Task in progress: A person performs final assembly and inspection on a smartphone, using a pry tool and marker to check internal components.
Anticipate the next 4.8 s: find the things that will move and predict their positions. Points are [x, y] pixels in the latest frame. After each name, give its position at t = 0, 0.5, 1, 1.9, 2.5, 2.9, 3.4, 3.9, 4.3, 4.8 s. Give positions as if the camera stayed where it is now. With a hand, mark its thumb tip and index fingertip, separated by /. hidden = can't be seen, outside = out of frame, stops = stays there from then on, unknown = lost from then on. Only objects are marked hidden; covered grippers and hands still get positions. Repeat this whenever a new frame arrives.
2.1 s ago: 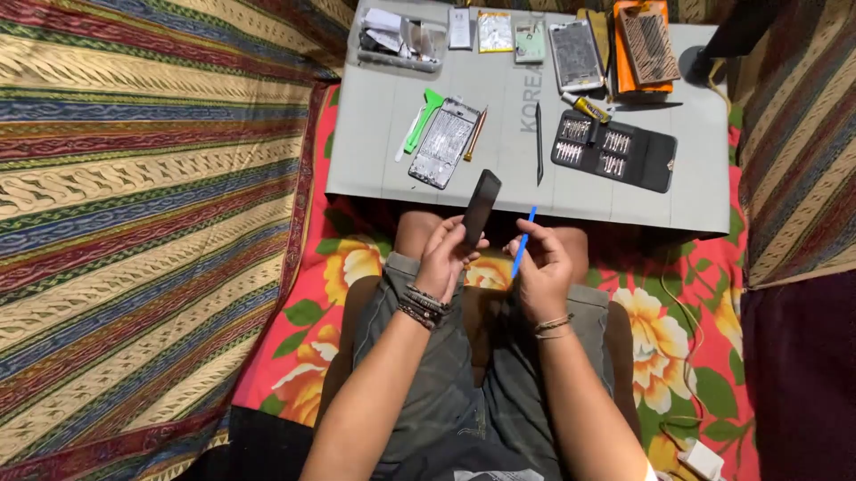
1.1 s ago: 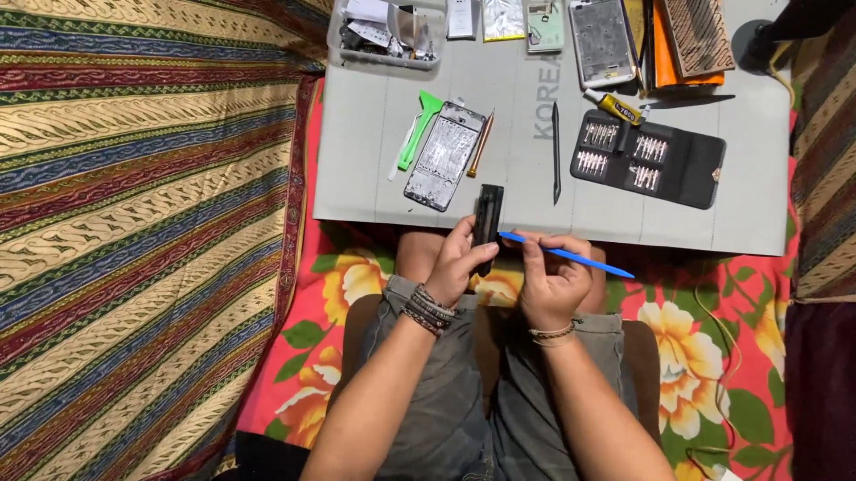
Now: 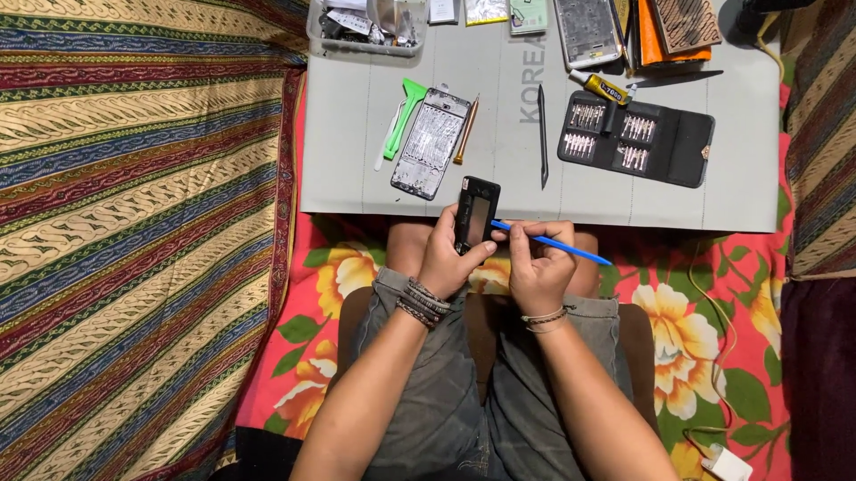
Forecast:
blue plastic spudger: [551, 243] [541, 245] [564, 238] [560, 240] [567, 226] [568, 226] [570, 226] [569, 226] [562, 228] [554, 237]
left hand: [494, 242]/[476, 204] [489, 243]/[481, 213] [495, 251]/[477, 213] [497, 248]/[482, 216] [477, 235]/[478, 206] [457, 226]/[476, 203] [455, 228]/[472, 206] [454, 227]/[472, 208] [477, 231]/[475, 211] [479, 234]/[474, 214]
right hand: [515, 223]/[527, 232] [505, 230]/[514, 235] [527, 221]/[527, 211] [522, 225]/[518, 214] [541, 214]/[533, 206] [543, 214]/[537, 205] [544, 214]/[536, 207] [544, 214]/[537, 207] [532, 216]/[525, 211] [517, 224]/[511, 221]

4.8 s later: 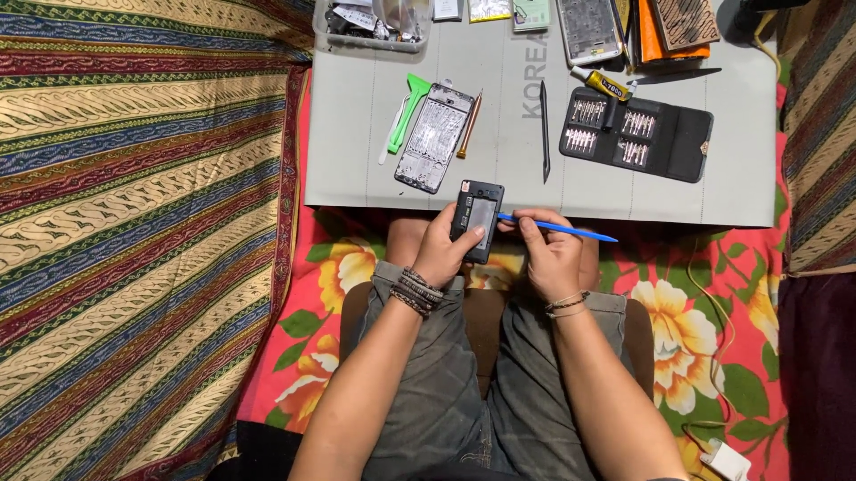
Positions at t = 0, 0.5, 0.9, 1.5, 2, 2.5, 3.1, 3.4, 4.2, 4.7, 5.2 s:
black smartphone body: [477, 220] [467, 211] [467, 208] [475, 216] [474, 214] [474, 215] [474, 215] [474, 217] [448, 225] [446, 226] [454, 218]
blue plastic spudger: [556, 228] [569, 221] [549, 231] [540, 245] [534, 252] [519, 261] [522, 259] [523, 266] [505, 199] [466, 134] [466, 134]
left hand: [482, 227]/[477, 207] [469, 215]/[469, 195] [454, 210]/[467, 190] [485, 232]/[463, 187] [489, 236]/[464, 190] [488, 238]/[463, 192] [488, 235]/[465, 193] [483, 230]/[463, 193] [438, 211]/[446, 194] [443, 220]/[438, 194] [470, 231]/[451, 194]
right hand: [520, 216]/[514, 213] [552, 207]/[538, 202] [528, 217]/[516, 209] [505, 234]/[502, 223] [499, 233]/[494, 226] [497, 235]/[490, 230] [496, 236]/[492, 229] [497, 239]/[489, 232] [513, 198]/[536, 156] [478, 100]/[477, 82] [475, 79]/[472, 82]

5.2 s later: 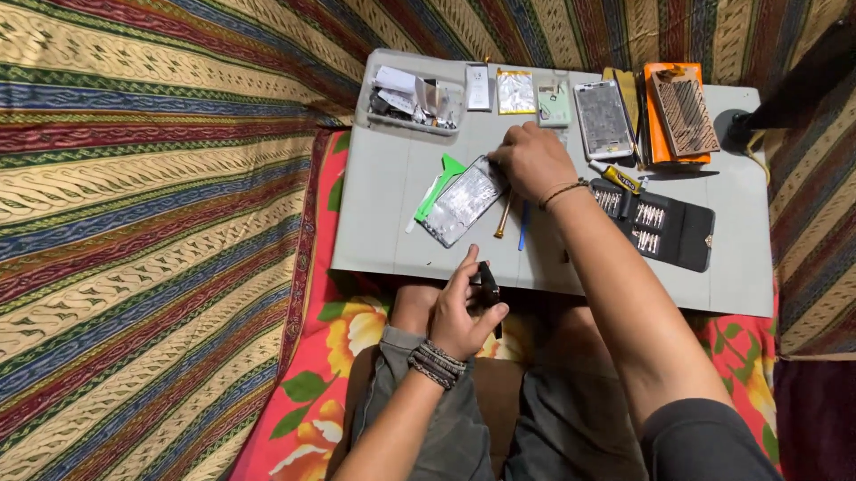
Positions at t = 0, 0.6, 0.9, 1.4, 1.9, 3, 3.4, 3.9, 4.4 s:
black smartphone body: [487, 290] [486, 288] [483, 286] [483, 285] [483, 283] [469, 294] [474, 299] [477, 293] [472, 283]
flat metal pry blade with white label: hidden hidden hidden hidden hidden [550, 198] [561, 271] [549, 267] [595, 304]
copper precision screwdriver: [504, 215] [525, 221] stops
left hand: [504, 305]/[483, 266] [502, 302]/[483, 264] [499, 296]/[479, 260] [503, 294]/[481, 260] [500, 293]/[480, 262] [483, 299]/[462, 263] [495, 312]/[466, 274] [495, 302]/[471, 267] [475, 291]/[473, 267]
right hand: [502, 159]/[498, 160] [505, 162]/[501, 153] [507, 176]/[503, 168] [506, 182]/[500, 175] [513, 180]/[513, 177] [589, 208]/[588, 201] [585, 280]/[580, 273] [575, 279]/[571, 273] [621, 277]/[610, 271]

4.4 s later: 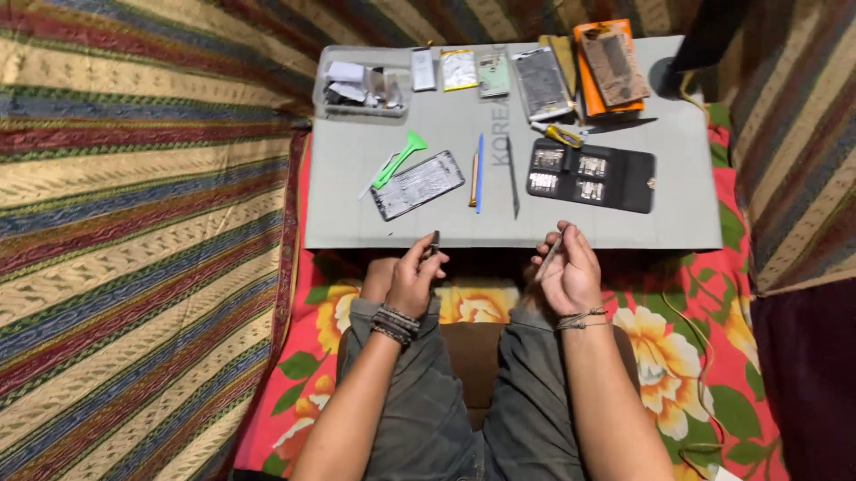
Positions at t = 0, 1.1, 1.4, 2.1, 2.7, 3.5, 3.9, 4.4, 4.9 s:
black smartphone body: [432, 250] [467, 248] [465, 247] [464, 247] [465, 247] [440, 268] [435, 268] [437, 261] [447, 255]
flat metal pry blade with white label: [550, 257] hidden hidden hidden hidden [499, 284] [493, 266] [495, 275] [477, 278]
left hand: [434, 256]/[433, 236] [472, 256]/[470, 228] [469, 254]/[467, 227] [467, 255]/[467, 228] [468, 256]/[467, 230] [422, 247]/[454, 240] [418, 254]/[450, 248] [435, 257]/[412, 235] [439, 258]/[415, 252]
right hand: [570, 228]/[559, 224] [682, 25]/[751, 12] [684, 21]/[759, 11] [674, 73]/[710, 55] [714, 73]/[749, 53] [532, 251]/[493, 264] [532, 252]/[506, 254] [493, 277]/[500, 260] [485, 286]/[485, 271]

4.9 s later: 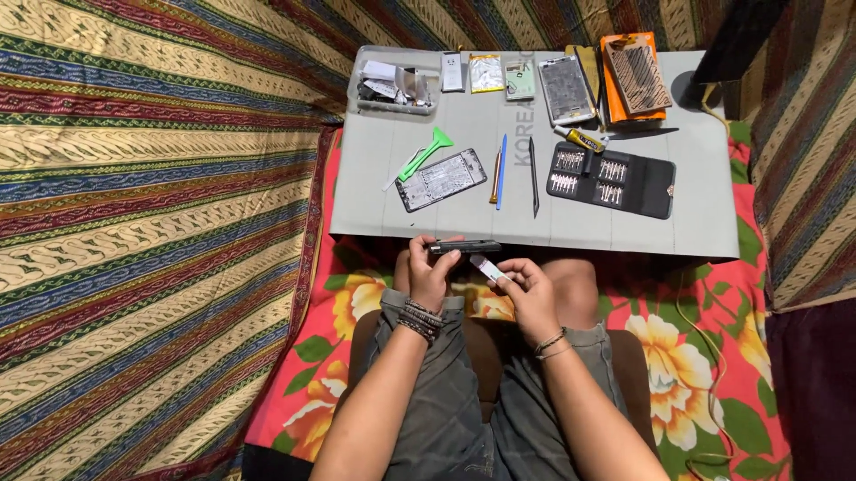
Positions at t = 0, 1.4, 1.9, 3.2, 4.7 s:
flat metal pry blade with white label: [492, 271] [512, 264] [491, 262] [496, 284] [511, 286]
left hand: [457, 249]/[434, 242] [448, 246]/[453, 246] [458, 246]/[454, 242] [449, 245]/[459, 243] [469, 260]/[462, 247]
right hand: [500, 279]/[500, 265] [514, 273]/[517, 257] [495, 272]/[483, 258] [481, 286]/[482, 272] [492, 278]/[491, 270]

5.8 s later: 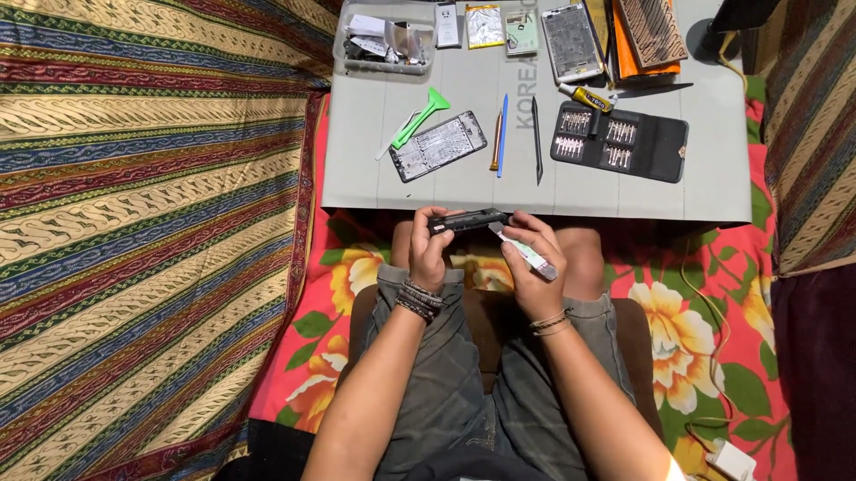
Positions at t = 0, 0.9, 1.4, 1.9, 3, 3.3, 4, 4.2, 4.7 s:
black smartphone body: [468, 220] [457, 223] [448, 232] [429, 232] [433, 235] [437, 236] stops
flat metal pry blade with white label: [523, 251] [525, 249] [494, 243] [478, 267] [505, 250] [497, 255] [474, 271] [479, 277] [477, 285]
left hand: [449, 229]/[445, 213] [450, 215]/[439, 204] [464, 221]/[432, 200] [391, 209]/[413, 198] [425, 228]/[419, 203] [427, 215]/[428, 206] [416, 210]/[425, 222] stops
right hand: [505, 242]/[507, 228] [502, 244]/[501, 233] [504, 241]/[488, 240] [487, 254]/[489, 249] [494, 255]/[495, 248] [469, 268]/[466, 250] [458, 267]/[454, 255] [458, 267]/[453, 254] [454, 271]/[448, 260]

